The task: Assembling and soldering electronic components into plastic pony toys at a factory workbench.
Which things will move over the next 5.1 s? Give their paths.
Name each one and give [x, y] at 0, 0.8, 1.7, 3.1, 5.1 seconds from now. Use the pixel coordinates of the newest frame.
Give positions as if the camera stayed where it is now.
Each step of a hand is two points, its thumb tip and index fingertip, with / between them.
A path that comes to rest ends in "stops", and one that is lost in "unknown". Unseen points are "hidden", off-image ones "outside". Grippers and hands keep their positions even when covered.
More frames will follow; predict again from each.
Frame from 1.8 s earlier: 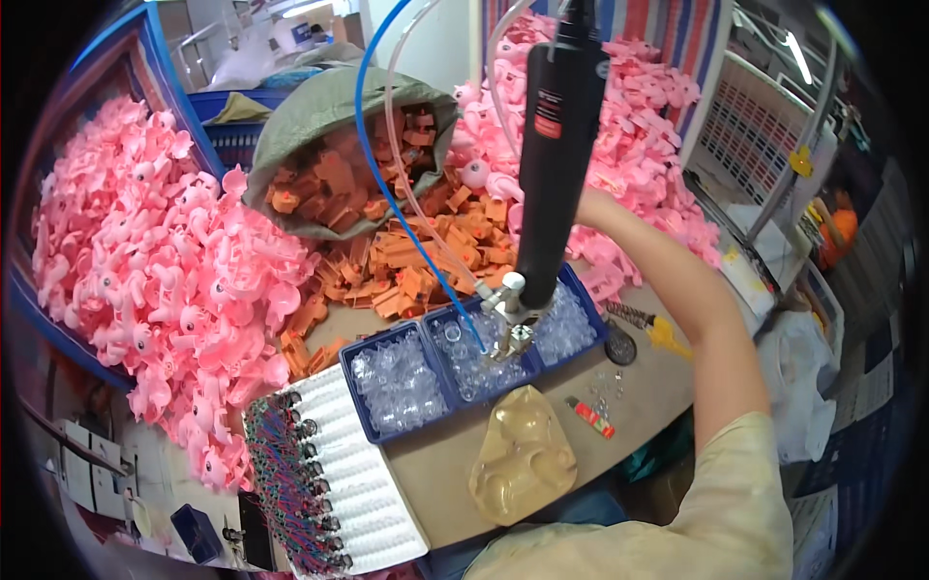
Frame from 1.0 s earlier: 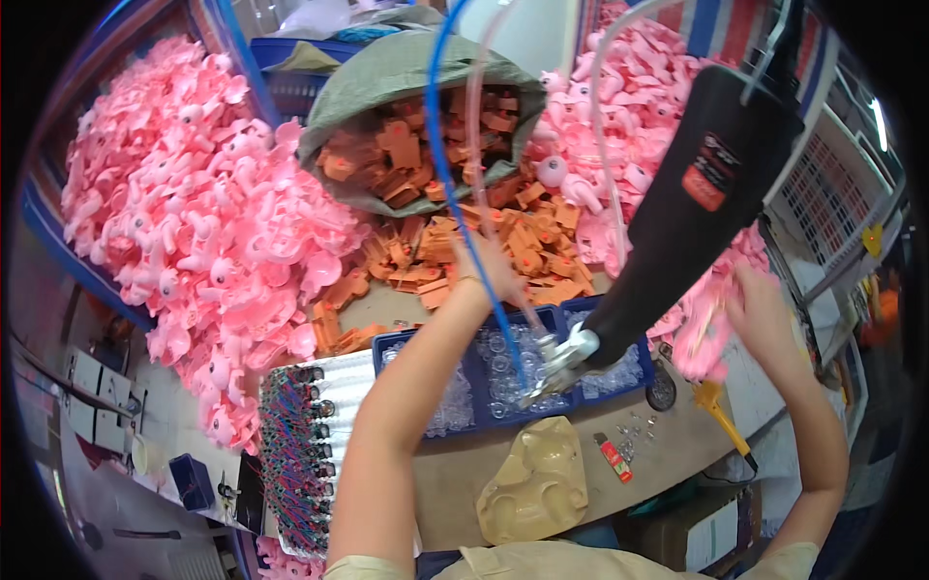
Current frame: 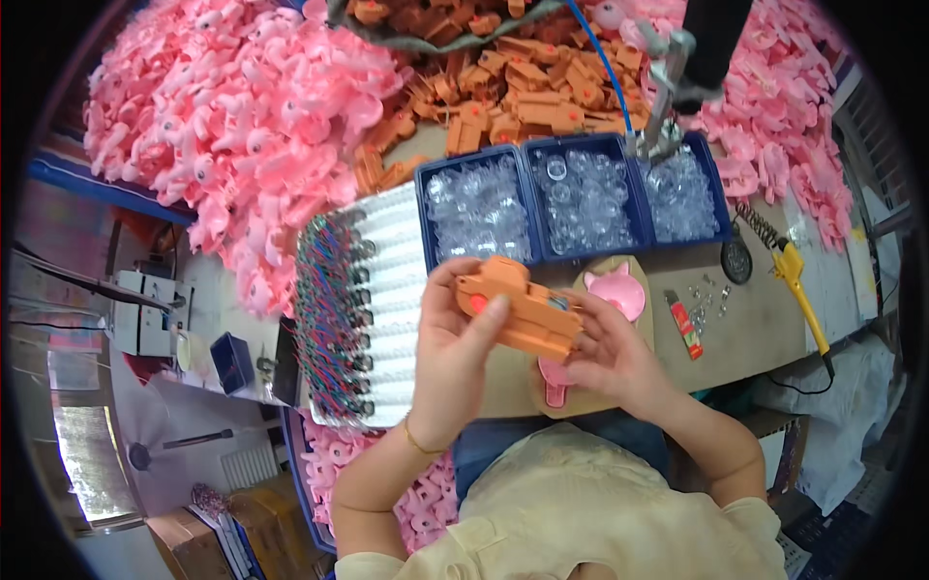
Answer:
orange gearbox module: [520, 309] [562, 359] [581, 346] stops
wire harness with small speaker: hidden hidden hidden [326, 306] [532, 364]
left hand: [499, 295]/[477, 253] [557, 390]/[550, 352] [564, 391]/[566, 337] [328, 308]/[319, 305] [534, 392]/[500, 347]
right hand: [566, 372]/[562, 303] [605, 360]/[609, 339] [615, 333]/[609, 334] [665, 324]/[655, 321] [548, 384]/[560, 376]

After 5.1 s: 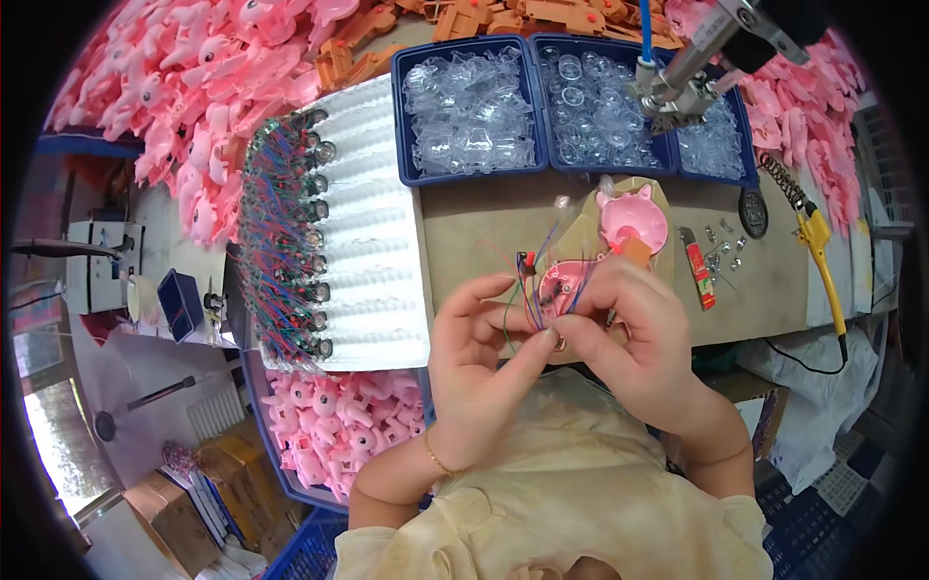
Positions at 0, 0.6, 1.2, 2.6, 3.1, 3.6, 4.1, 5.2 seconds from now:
wire harness with small speaker: [544, 297] [516, 287] [553, 299] [573, 347] [546, 340] [553, 372] [525, 306] hidden
left hand: [544, 336]/[501, 271] [517, 312]/[466, 251] [549, 332]/[551, 304] [563, 389]/[562, 379] [544, 399]/[544, 363] [534, 397]/[542, 363] [504, 361]/[493, 347] [500, 253]/[503, 239]
right hand: [565, 326]/[581, 317] [622, 341]/[627, 317] [606, 310]/[599, 279] [602, 298]/[598, 289] [577, 283]/[576, 280] [576, 269]/[565, 293] [551, 286]/[543, 268] [784, 225]/[803, 194]

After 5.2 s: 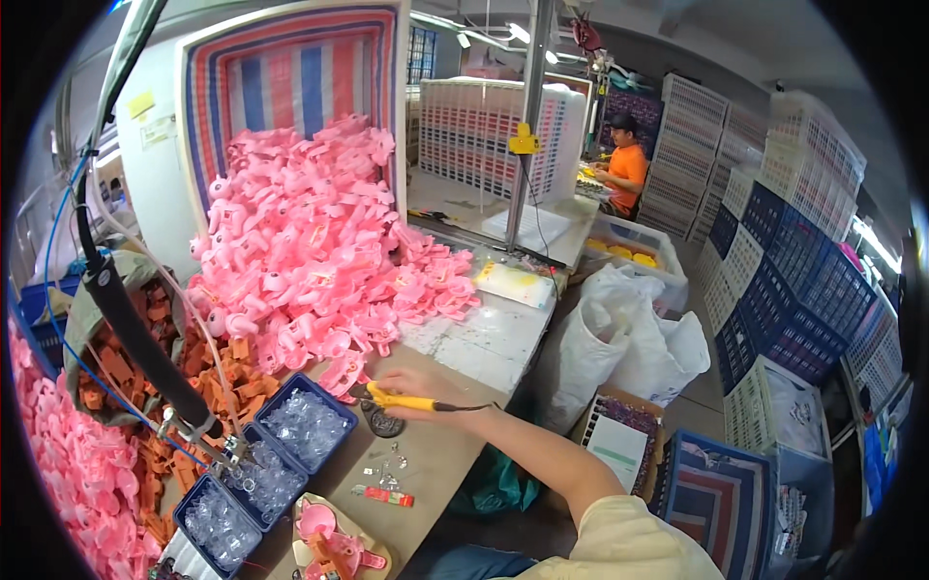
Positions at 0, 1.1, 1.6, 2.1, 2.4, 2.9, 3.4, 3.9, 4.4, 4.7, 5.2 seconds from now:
yellow soldering iron: [389, 397] [430, 469] [423, 498] [364, 504] [309, 506] [338, 492] [451, 530] outside [455, 577] [456, 576] [451, 542]
right hand: [396, 411]/[383, 381] [468, 462]/[457, 429] [465, 499]/[452, 452] [420, 525]/[402, 480] [351, 547]/[334, 514] [385, 518]/[383, 460] [501, 554]/[475, 498] outside/[449, 579] outside/[461, 579] outside/[468, 579] [496, 558]/[466, 519]

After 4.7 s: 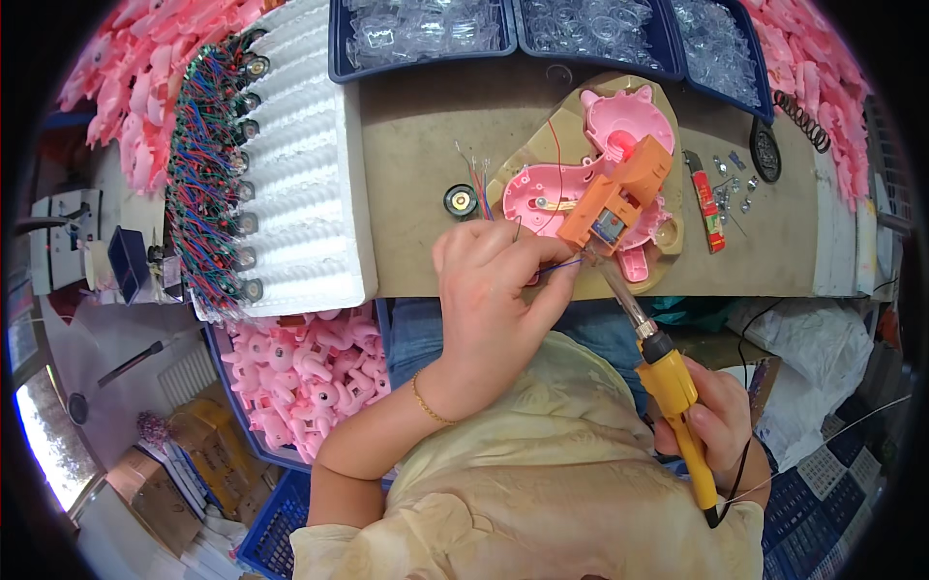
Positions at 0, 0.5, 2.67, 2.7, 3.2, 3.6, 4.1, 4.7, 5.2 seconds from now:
wire harness with small speaker: [480, 213] [487, 219] [519, 257] [517, 260] [502, 223] [502, 234] [500, 235] [505, 241] [477, 207]
yellow soldering iron: [668, 383] [737, 376] [752, 332] [750, 329] [796, 302] [751, 261] [706, 260] [730, 243] [775, 338]
left hand: [564, 272]/[559, 261] [538, 280]/[542, 265] [495, 231]/[485, 160] [492, 218]/[456, 144] [584, 303]/[588, 195] [598, 300]/[615, 182] [578, 315]/[621, 189] [586, 326]/[600, 312] [566, 275]/[571, 261]
right hand: [648, 436]/[672, 404] [723, 435]/[749, 354] [747, 432]/[793, 346] [749, 425]/[791, 340] [775, 389]/[807, 321] [620, 345]/[703, 323] [597, 336]/[664, 328] [652, 331]/[699, 315] [773, 418]/[799, 328]

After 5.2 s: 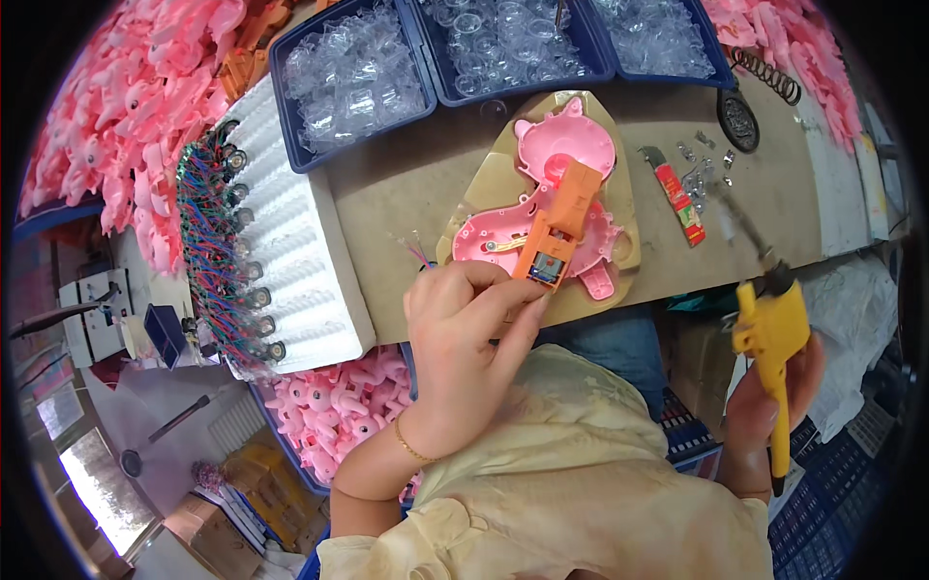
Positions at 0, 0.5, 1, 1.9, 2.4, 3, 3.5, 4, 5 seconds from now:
orange gearbox module: [559, 226] [559, 226] [559, 226] [559, 226] [546, 214] [513, 244] [513, 228] stops
wire harness with small speaker: [428, 264] [425, 264] [423, 264] [445, 277] [444, 275] [464, 329] [465, 328] [428, 269] hidden
yellow soldering iron: [771, 325] [671, 385] [660, 393] [770, 330] [798, 322] [805, 294] [787, 290] [727, 335] [683, 347]
left hand: [530, 304]/[530, 291] [528, 302]/[529, 291] [540, 303]/[532, 294] [507, 321]/[529, 306] [528, 317]/[547, 286] [477, 235]/[468, 216] [477, 286]/[472, 259] [540, 289]/[535, 274] [527, 280]/[520, 278]
right hand: [772, 415]/[800, 307] [659, 448]/[705, 399] [657, 455]/[682, 399] [760, 408]/[799, 330] [779, 389]/[812, 330] [801, 355]/[823, 303] [796, 369]/[826, 301] [728, 417]/[782, 343] [690, 431]/[725, 369]

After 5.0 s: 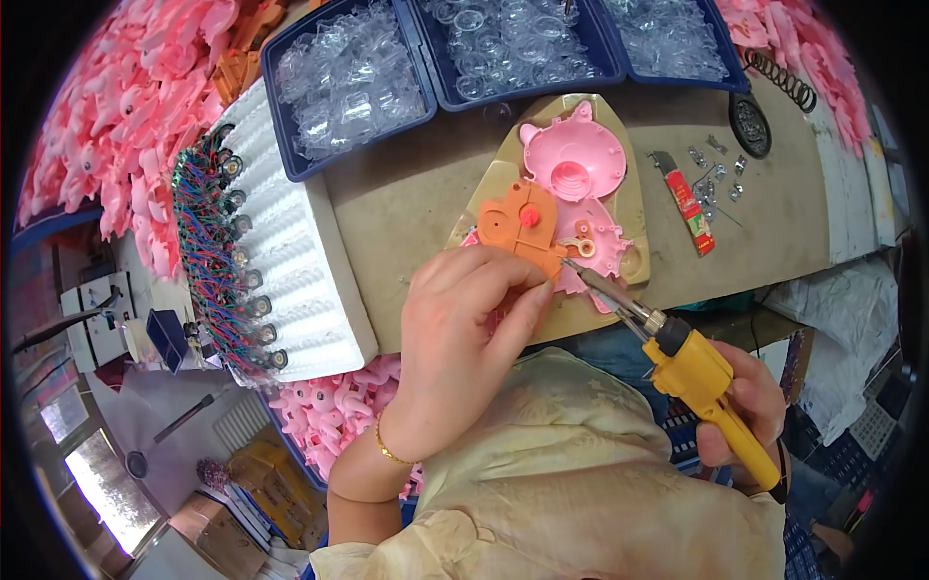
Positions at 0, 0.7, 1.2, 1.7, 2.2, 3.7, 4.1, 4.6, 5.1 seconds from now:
orange gearbox module: [520, 236] [520, 236] [520, 236] [520, 236] [512, 267] hidden hidden [558, 271] [568, 275]
wire harness with small speaker: hidden hidden hidden hidden [473, 334] [490, 190] [493, 190] [481, 195] [523, 183]
yellow soldering iron: [691, 371] [680, 376] [734, 364] [852, 147] [834, 145] stops
left hand: [534, 293]/[527, 291] [537, 295]/[530, 292] [555, 285]/[547, 280] [499, 281]/[492, 273] [471, 327]/[464, 315] [471, 313]/[464, 288] [477, 336]/[484, 277] [472, 271]/[463, 236] [511, 209]/[506, 203]
right hand: [693, 447]/[731, 391] [690, 459]/[726, 388] [726, 459]/[775, 372] [852, 181]/[860, 149] [563, 219]/[558, 194] [518, 274]/[525, 269] [522, 277]/[534, 273] [623, 230]/[628, 213] [596, 215]/[593, 187]

